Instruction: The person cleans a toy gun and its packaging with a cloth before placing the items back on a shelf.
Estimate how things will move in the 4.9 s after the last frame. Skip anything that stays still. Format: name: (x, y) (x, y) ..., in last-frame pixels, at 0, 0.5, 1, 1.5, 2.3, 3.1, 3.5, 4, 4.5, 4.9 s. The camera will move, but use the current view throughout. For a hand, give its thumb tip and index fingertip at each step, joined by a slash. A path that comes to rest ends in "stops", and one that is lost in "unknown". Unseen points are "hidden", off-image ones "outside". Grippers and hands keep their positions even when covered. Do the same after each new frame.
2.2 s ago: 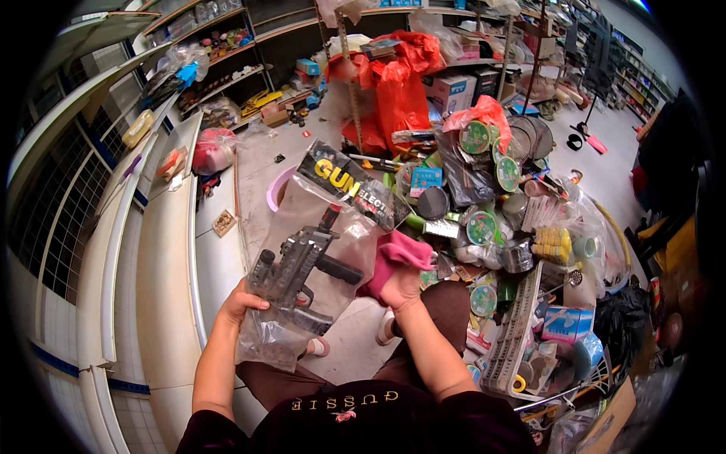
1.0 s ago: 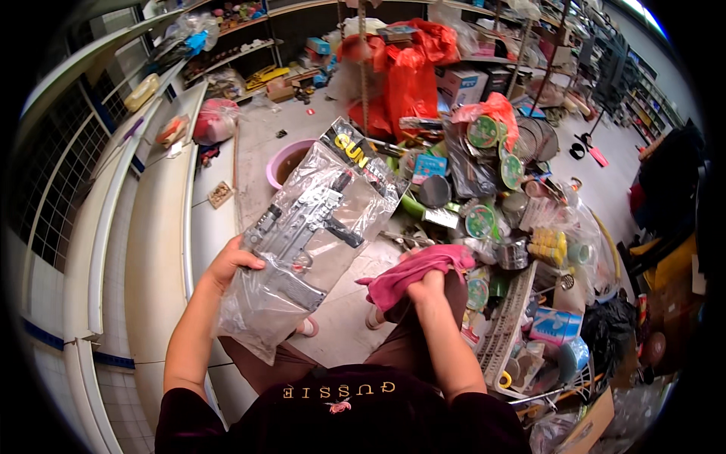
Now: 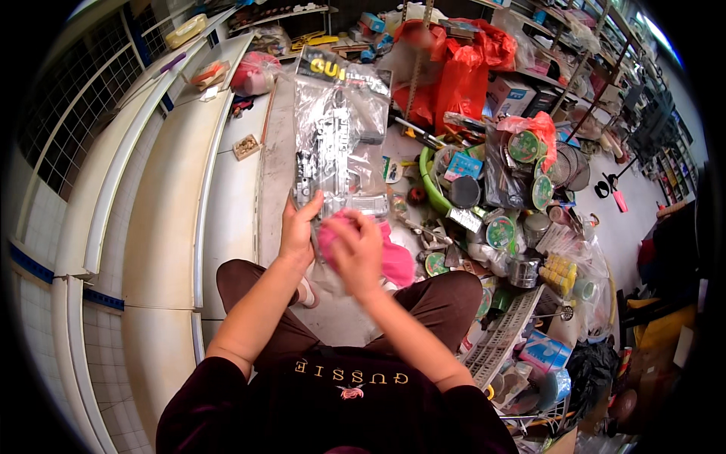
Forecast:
toy gun in clear plastic bag: (338, 153) (297, 165) (308, 163) (277, 145) (288, 159) (259, 173) (266, 162) (258, 155) (283, 158) (307, 152)
pink cloth: (369, 247) (419, 237) (360, 243) (375, 190) (346, 240) (355, 223) (393, 259) (346, 171) (380, 187) (441, 207)
left hand: (317, 196)/(313, 179) (274, 190)/(279, 179) (288, 189)/(291, 178) (282, 191)/(296, 172) (289, 197)/(324, 199) (286, 187)/(304, 177) (298, 193)/(316, 182) (296, 213)/(306, 191) (298, 216)/(303, 192) (302, 219)/(308, 201)
right hand: (349, 238)/(348, 220) (405, 216)/(406, 197) (364, 237)/(383, 209) (379, 183)/(382, 157) (331, 255)/(324, 223) (370, 225)/(368, 209) (369, 250)/(363, 240) (354, 193)/(353, 170) (363, 193)/(367, 191) (455, 174)/(438, 176)

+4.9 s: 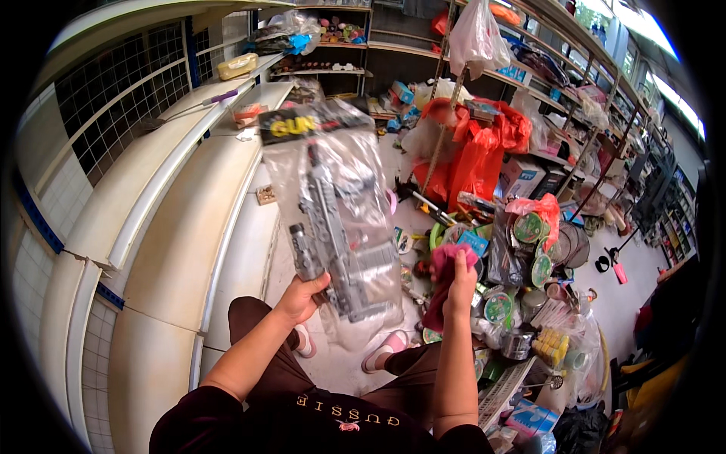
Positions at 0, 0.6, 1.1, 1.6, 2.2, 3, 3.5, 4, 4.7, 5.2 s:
toy gun in clear plastic bag: (335, 216) (371, 264) (368, 273) (358, 288) (368, 288) (342, 243) (317, 254) (330, 291) (320, 323) (322, 323)
pink cloth: (445, 278) (414, 281) (409, 286) (397, 295) (394, 299) (453, 305) (467, 313) (410, 287) (352, 300) (360, 322)
left hand: (322, 274)/(329, 259) (339, 303)/(348, 294) (334, 272)/(337, 262) (376, 212)/(362, 209) (351, 282)/(354, 276) (305, 249)/(310, 247) (299, 253)/(300, 242) (311, 288)/(312, 285) (302, 321)/(302, 320) (303, 322)/(301, 320)
right hand: (460, 251)/(445, 251) (395, 272)/(395, 260) (386, 282)/(389, 268) (377, 295)/(380, 281) (381, 295)/(375, 290) (456, 281)/(454, 288) (469, 290)/(472, 291) (425, 273)/(419, 272) (359, 316)/(355, 308) (360, 329)/(356, 326)

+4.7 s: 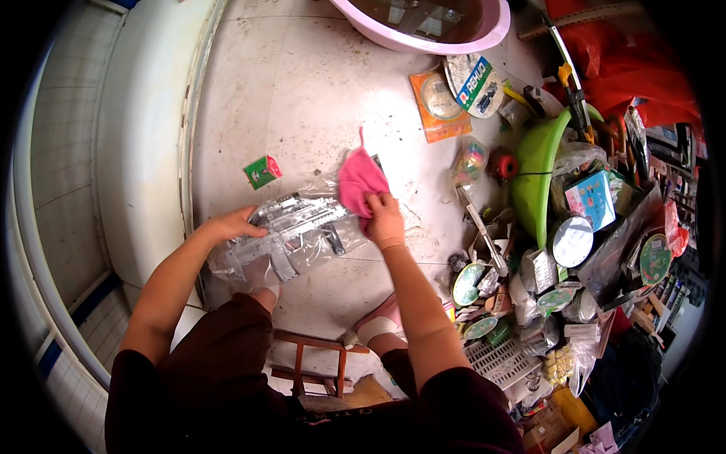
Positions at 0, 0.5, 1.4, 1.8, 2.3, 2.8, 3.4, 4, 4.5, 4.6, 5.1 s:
toy gun in clear plastic bag: (297, 227) (302, 224) (305, 226) (304, 229) (305, 231) (310, 231) (311, 232) (301, 235) (311, 227) (311, 228) (306, 224)
pink cloth: (362, 179) (367, 219) (353, 232) (373, 194) (388, 173) (405, 187) (415, 190) (320, 216) (424, 203) (393, 214) (396, 206)
right hand: (368, 215)/(365, 199) (366, 235)/(359, 227) (357, 245)/(348, 236) (355, 212)/(357, 201) (370, 183)/(376, 179) (378, 198)/(384, 193) (414, 206)/(413, 192) (314, 245)/(321, 212) (417, 220)/(419, 206) (381, 239)/(377, 225) (402, 214)/(399, 203)

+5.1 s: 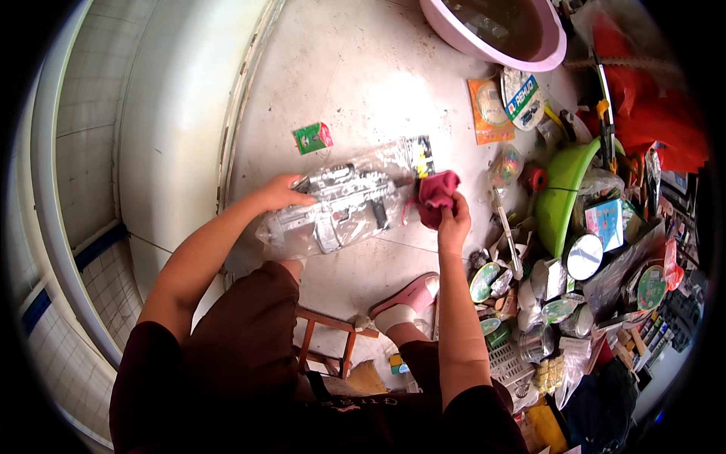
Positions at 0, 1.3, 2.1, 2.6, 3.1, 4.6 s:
toy gun in clear plastic bag: (346, 199) hidden outside outside (576, 432) (525, 339)
pink cloth: (437, 195) (449, 409) (484, 453) outside outside (355, 405)
left hand: (313, 202)/(314, 190) outside/(556, 400) outside (465, 383)/(487, 354) outside (347, 403)/(368, 393)
right hand: (441, 204)/(440, 194) (409, 414)/(426, 410) outside/(536, 442) outside/(509, 439) (512, 439)/(527, 430) (528, 355)/(530, 341)

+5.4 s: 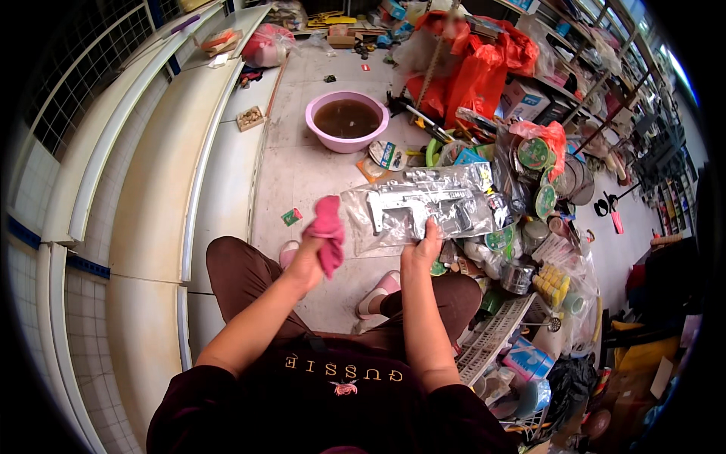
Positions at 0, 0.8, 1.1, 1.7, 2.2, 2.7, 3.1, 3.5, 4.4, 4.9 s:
toy gun in clear plastic bag: (425, 207) (408, 201) (419, 204) (418, 194) (442, 196) (429, 187) (418, 174) (348, 147) (298, 213) (308, 214)
pink cloth: (327, 232) (334, 211) (305, 211) (327, 214) (314, 224) (328, 217) (327, 257) (323, 282) (327, 269) (305, 261)
left hand: (323, 236)/(334, 221) (335, 214)/(324, 204) (280, 196)/(301, 189) (321, 200)/(323, 199) (289, 199)/(319, 202) (327, 210)/(323, 195) (329, 236)/(333, 234) (342, 274)/(328, 242) (311, 229)/(324, 225) (289, 231)/(304, 226)
right hand: (429, 221)/(432, 214) (411, 215)/(409, 208) (429, 220)/(428, 211) (412, 220)/(418, 213) (443, 225)/(447, 216) (436, 222)/(437, 219) (436, 203)/(436, 197) (376, 210)/(381, 203) (335, 246)/(326, 228) (309, 272)/(318, 243)

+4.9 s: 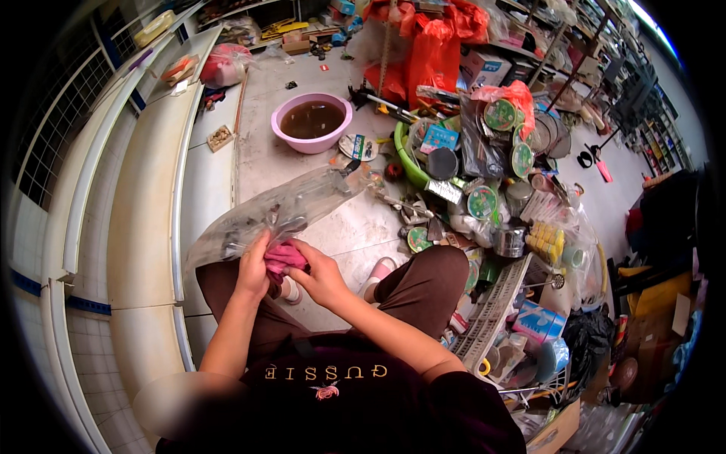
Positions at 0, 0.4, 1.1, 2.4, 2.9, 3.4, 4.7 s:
toy gun in clear plastic bag: (278, 213) (272, 215) (257, 197) (271, 205) (266, 198) (267, 189) (264, 176)
pink cloth: (284, 259) (359, 260) (331, 240) (291, 221) (340, 237) (332, 229) (321, 235)
left hand: (263, 234)/(277, 226) (245, 233)/(255, 229) (231, 214)/(255, 199) (276, 261)/(275, 215) (262, 253)/(255, 199) (268, 253)/(261, 198) (261, 234)/(251, 182)
right hand: (289, 269)/(293, 239) (374, 252)/(360, 245) (340, 246)/(338, 231) (306, 222)/(297, 205) (363, 224)/(367, 212) (324, 252)/(335, 210) (346, 237)/(347, 216)

